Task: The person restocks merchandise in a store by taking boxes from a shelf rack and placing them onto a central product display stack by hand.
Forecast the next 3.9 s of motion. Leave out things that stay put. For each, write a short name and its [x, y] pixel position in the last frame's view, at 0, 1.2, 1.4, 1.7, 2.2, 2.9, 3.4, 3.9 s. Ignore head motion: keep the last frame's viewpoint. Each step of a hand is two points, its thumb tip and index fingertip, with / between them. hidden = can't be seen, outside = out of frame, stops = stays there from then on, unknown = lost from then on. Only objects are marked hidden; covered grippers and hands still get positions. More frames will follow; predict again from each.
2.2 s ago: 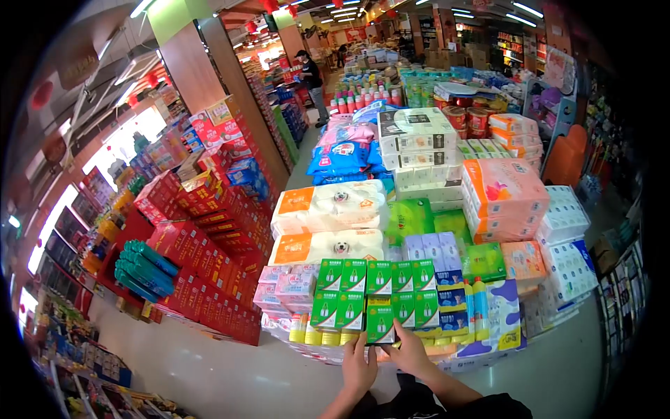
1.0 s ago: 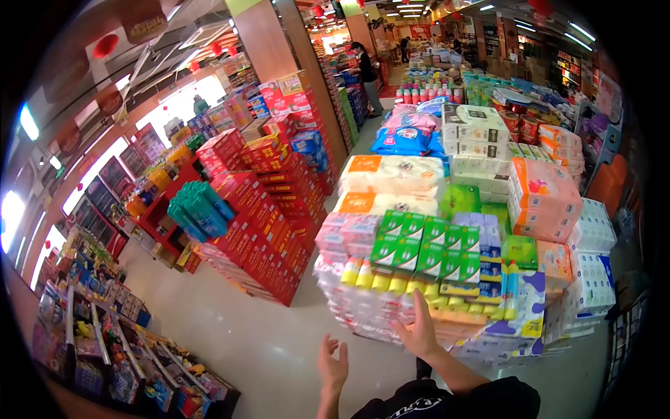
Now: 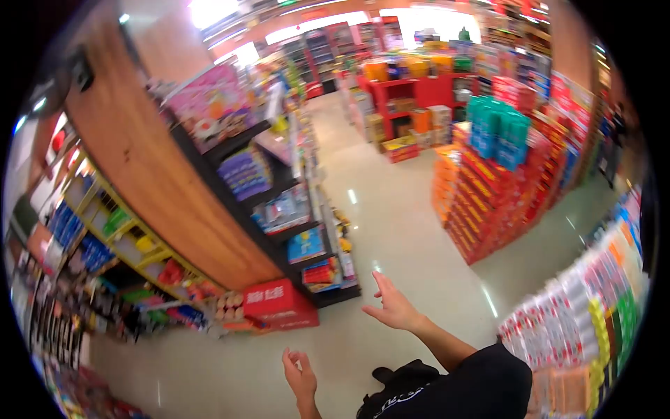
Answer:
green light bulb box: hidden hidden hidden hidden [117, 216] [103, 273] [133, 363] outside
left hand: [302, 354]/[289, 348] [139, 298]/[139, 297] [130, 262]/[127, 259] [121, 224]/[118, 219] [123, 219]/[122, 216] [115, 279]/[111, 266] [155, 370]/[147, 356] outside
right hand: [364, 309]/[375, 273] [144, 275]/[147, 256] [129, 250]/[130, 235] [120, 230]/[121, 219] [124, 221]/[122, 210] [114, 283]/[107, 278] [152, 372]/[142, 375] outside

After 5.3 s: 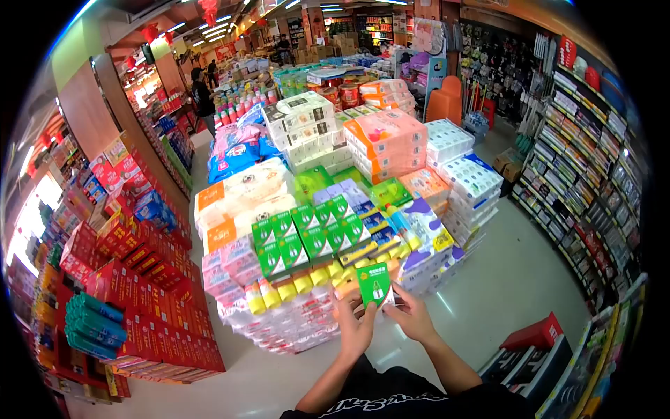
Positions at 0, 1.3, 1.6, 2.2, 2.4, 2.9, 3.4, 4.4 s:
green light bulb box: [375, 285] [321, 213] stops
left hand: [373, 306]/[360, 295] [339, 223]/[327, 217] [334, 266]/[321, 257] outside outside unknown
right hand: [386, 309]/[389, 281] [333, 219]/[333, 205] [327, 245]/[323, 219] outside outside unknown

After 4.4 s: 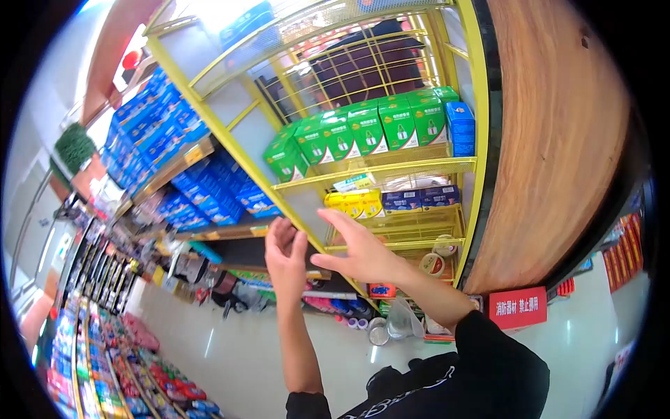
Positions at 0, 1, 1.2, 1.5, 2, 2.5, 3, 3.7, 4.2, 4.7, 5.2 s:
green light bulb box: [285, 158] [280, 157] [327, 190] outside hidden hidden hidden hidden hidden hidden hidden
left hand: [302, 233]/[282, 217] [266, 192]/[261, 160] [297, 242]/[287, 187] outside/[510, 401] unknown
right hand: [316, 260]/[320, 209] [266, 197]/[308, 154] [303, 245]/[352, 205] unknown

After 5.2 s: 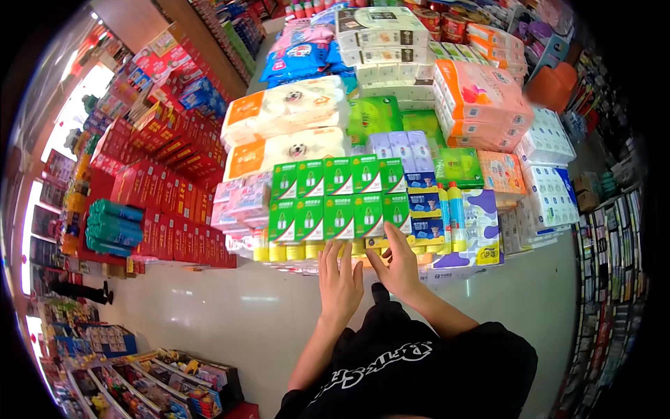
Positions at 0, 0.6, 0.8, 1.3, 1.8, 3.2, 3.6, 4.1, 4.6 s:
left hand: [358, 264]/[347, 244] [242, 415]/[224, 414] outside outside outside unknown
right hand: [370, 253]/[386, 225] [232, 415]/[217, 400] outside outside outside unknown

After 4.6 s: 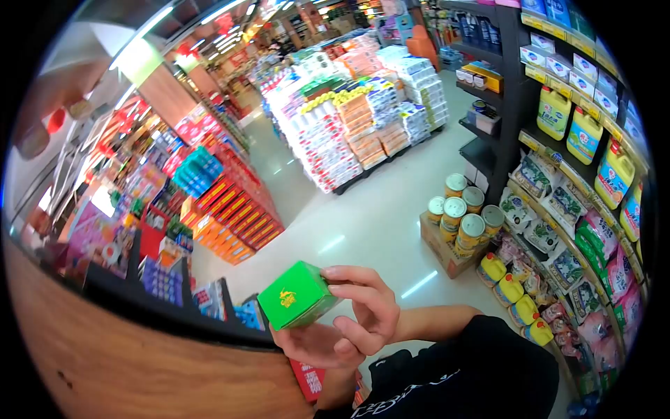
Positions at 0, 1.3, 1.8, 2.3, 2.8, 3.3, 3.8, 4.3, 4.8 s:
green light bulb box: [298, 297] [354, 82] [351, 71] [347, 64] [340, 68] [340, 71] [334, 69] hidden hidden
left hand: [320, 332]/[277, 327] [362, 100]/[351, 95] [359, 81]/[351, 80] [356, 74]/[346, 74] [349, 73]/[343, 79] [353, 74]/[346, 78] [344, 95]/[338, 102] [325, 119]/[316, 129] [322, 190]/[320, 209]
right hand: [340, 328]/[334, 297] [361, 95]/[364, 87] [359, 80]/[360, 76] [353, 73]/[353, 73] [345, 77]/[345, 78] [345, 79]/[346, 79] [339, 92]/[334, 92] [324, 126]/[310, 131] [308, 184]/[291, 198]

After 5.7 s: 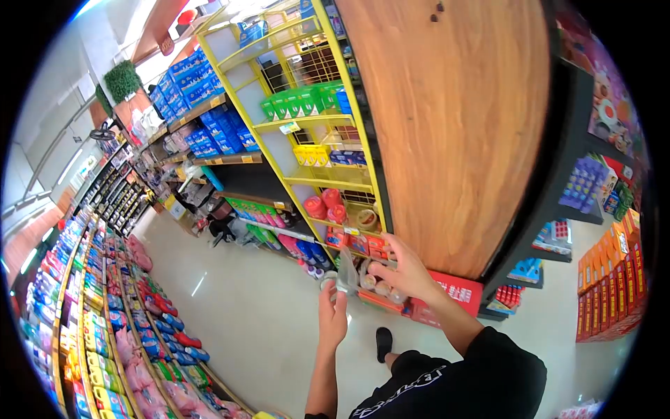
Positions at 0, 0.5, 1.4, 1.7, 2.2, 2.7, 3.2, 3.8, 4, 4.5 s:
green light bulb box: [311, 102] [311, 102] [333, 95] [307, 99] [405, 276] outside hidden hidden hidden hidden
left hand: [340, 293]/[333, 281] [309, 151]/[305, 139] [320, 106]/[316, 99] [297, 118]/[284, 100] [348, 313]/[357, 252] outside unknown
right hand: [374, 268]/[384, 234] [322, 140]/[333, 118] [321, 107]/[333, 92] [296, 122]/[303, 104] [335, 323]/[348, 341] unknown

